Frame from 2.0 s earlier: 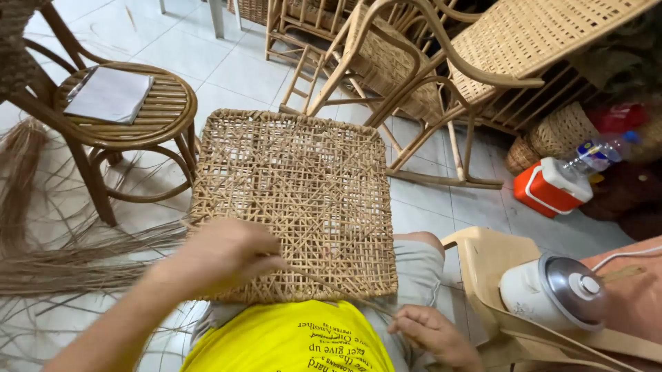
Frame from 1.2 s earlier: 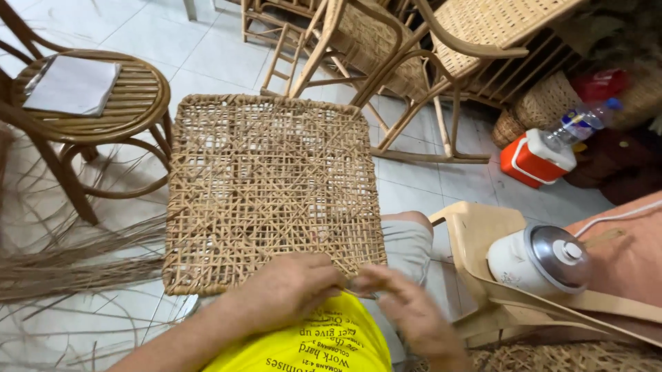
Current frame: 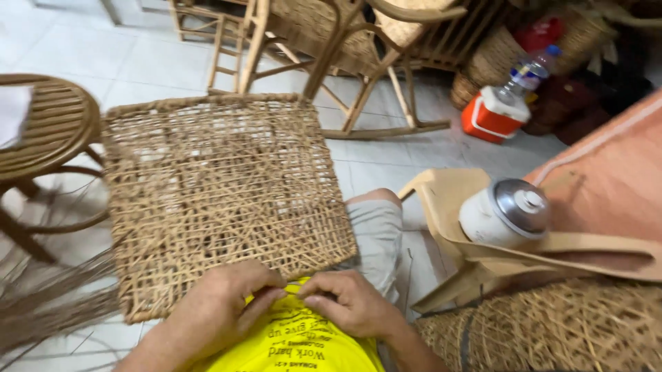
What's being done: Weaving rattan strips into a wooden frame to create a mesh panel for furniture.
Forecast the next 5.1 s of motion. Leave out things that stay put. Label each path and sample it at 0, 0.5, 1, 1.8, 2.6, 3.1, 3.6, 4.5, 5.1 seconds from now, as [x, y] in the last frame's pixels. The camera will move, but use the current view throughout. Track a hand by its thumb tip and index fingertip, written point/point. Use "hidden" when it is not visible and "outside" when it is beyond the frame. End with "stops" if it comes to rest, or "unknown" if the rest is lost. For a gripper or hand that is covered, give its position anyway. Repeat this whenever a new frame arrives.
square woven rattan panel: [228, 196] [228, 196] [228, 196] [212, 181] [211, 200] [233, 196] [232, 196] [228, 170] [244, 179]
thin rattan strip: [293, 290] [291, 298] [371, 194] hidden [403, 228] [401, 226] [370, 225] [410, 225] [386, 226]
left hand: [282, 295]/[282, 291] [267, 328]/[280, 320] [118, 254]/[87, 232] [130, 266]/[127, 245] [151, 276]/[135, 262] [155, 251]/[133, 232] [146, 340]/[166, 312] [87, 213]/[117, 202] [178, 231]/[166, 212]
right hand: [305, 299]/[296, 297] [314, 294]/[304, 296] [357, 204]/[356, 197] [328, 152]/[331, 159] [340, 199]/[338, 194] [343, 231]/[342, 223] [350, 165]/[349, 167] [333, 160]/[335, 172] [321, 200]/[331, 206]

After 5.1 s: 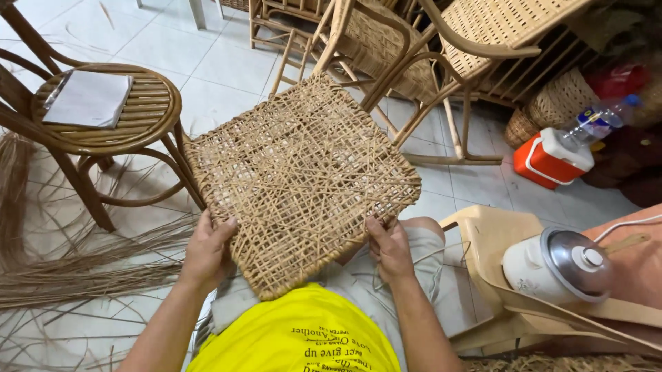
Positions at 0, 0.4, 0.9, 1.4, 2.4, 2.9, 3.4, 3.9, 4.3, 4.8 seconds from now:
square woven rattan panel: [298, 184] [298, 182] [290, 188] [290, 186] [276, 188] [286, 192] stops
thin rattan strip: [430, 254] [418, 240] [439, 267] [406, 240] [419, 273] [386, 310] [417, 283] [411, 282] [404, 275] [379, 279]
left hand: [234, 221]/[225, 202] [235, 215]/[225, 187] [210, 169]/[224, 144] [155, 225]/[165, 210] [207, 186]/[189, 180] [201, 186]/[186, 178] [230, 264]/[220, 236] [314, 325]/[320, 312] [319, 354]/[324, 335] [324, 358]/[327, 338]
right hand: [368, 216]/[377, 224] [431, 176]/[405, 186] [358, 270]/[358, 254] [399, 208]/[390, 207] [359, 237]/[360, 248] [443, 253]/[400, 241] [337, 296]/[329, 313] [316, 316]/[313, 317] [318, 334]/[321, 332] [323, 345]/[332, 344]

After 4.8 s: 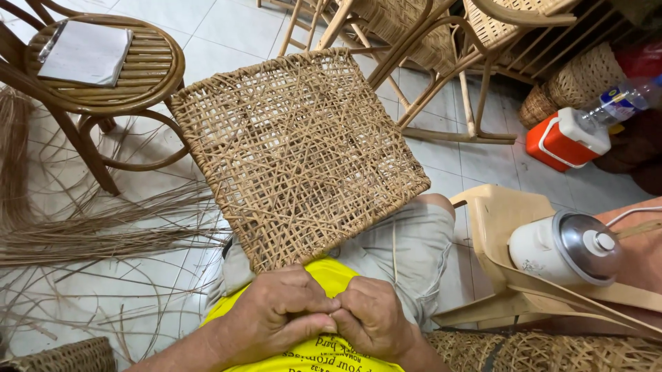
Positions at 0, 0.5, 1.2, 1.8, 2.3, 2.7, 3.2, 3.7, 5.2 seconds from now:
thin rattan strip: [394, 253] [386, 254] [384, 256] [369, 255] [368, 256] [365, 255] [367, 256] [341, 233] [346, 240]
left hand: [336, 328]/[339, 309] [339, 328]/[338, 310] [340, 324]/[337, 312] [337, 326]/[331, 313] [337, 323]/[334, 310] [337, 319]/[329, 308] [328, 324]/[331, 312] [226, 226]/[218, 198] [225, 216]/[233, 212]
right hand: [333, 315]/[342, 314] [337, 315]/[339, 313] [335, 314]/[337, 308] [334, 307]/[328, 305] [333, 307]/[340, 308] [331, 304]/[335, 305] [326, 313]/[337, 312] [341, 245]/[339, 224] [338, 252]/[350, 225]

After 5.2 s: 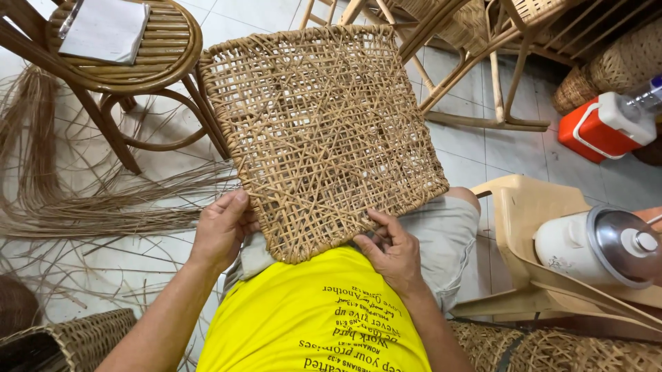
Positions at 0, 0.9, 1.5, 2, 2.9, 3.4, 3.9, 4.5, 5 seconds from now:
left hand: [242, 198]/[250, 194] [248, 190]/[244, 182] [244, 191]/[239, 186] [244, 184]/[244, 182] [245, 187]/[269, 176] [234, 190]/[244, 184] [313, 277]/[321, 237] [342, 315]/[347, 302] [348, 317]/[343, 308]
right hand: [356, 239]/[369, 212] [410, 198]/[412, 198] [409, 197]/[413, 203] [408, 197]/[412, 199] [412, 199]/[410, 203] [471, 210]/[439, 205] [369, 273]/[359, 277] [346, 302]/[345, 299] [339, 305]/[344, 300]

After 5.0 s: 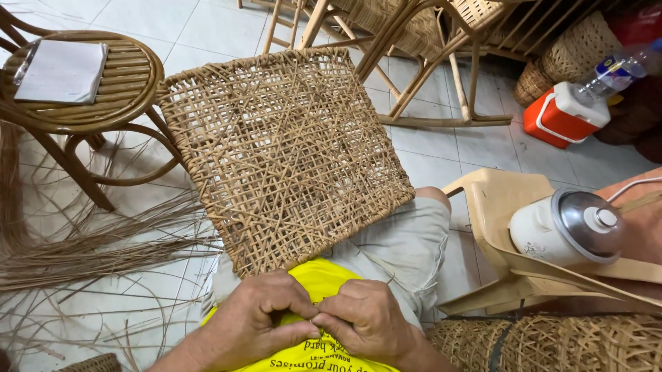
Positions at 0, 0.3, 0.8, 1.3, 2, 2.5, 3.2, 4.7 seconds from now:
left hand: [321, 330]/[316, 321] [320, 330]/[316, 321] [316, 332]/[311, 322] [314, 327]/[312, 319] [222, 249]/[227, 261] [215, 226]/[208, 209] [227, 190]/[237, 185] [230, 238]/[221, 203]
right hand: [313, 319]/[320, 313] [314, 318]/[320, 316] [312, 319]/[322, 315] [310, 318]/[317, 313] [376, 236]/[376, 232] [365, 221]/[362, 247] [370, 221]/[369, 224] [383, 213]/[373, 225]

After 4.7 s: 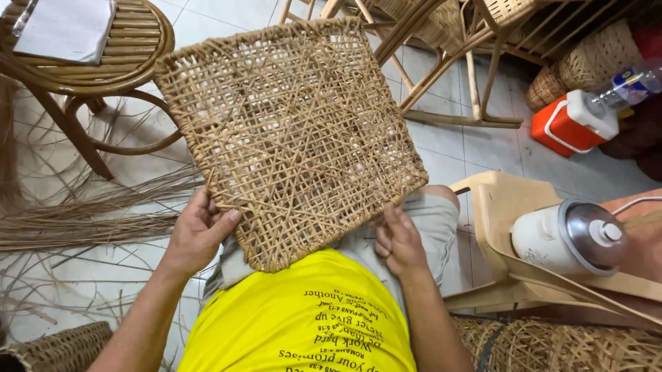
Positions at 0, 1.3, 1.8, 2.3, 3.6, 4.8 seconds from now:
square woven rattan panel: [290, 139] [303, 132] [303, 132] [303, 132] [303, 132] [302, 137]
left hand: [234, 219]/[226, 181] [312, 270]/[324, 262] [309, 312]/[338, 291] [331, 324]/[332, 301] [314, 310]/[328, 292] [279, 205]/[271, 189]
right hand: [390, 207]/[380, 218] [338, 279]/[325, 270] [329, 297]/[330, 295] [315, 306]/[333, 300] [317, 306]/[332, 300] [360, 269]/[354, 273]

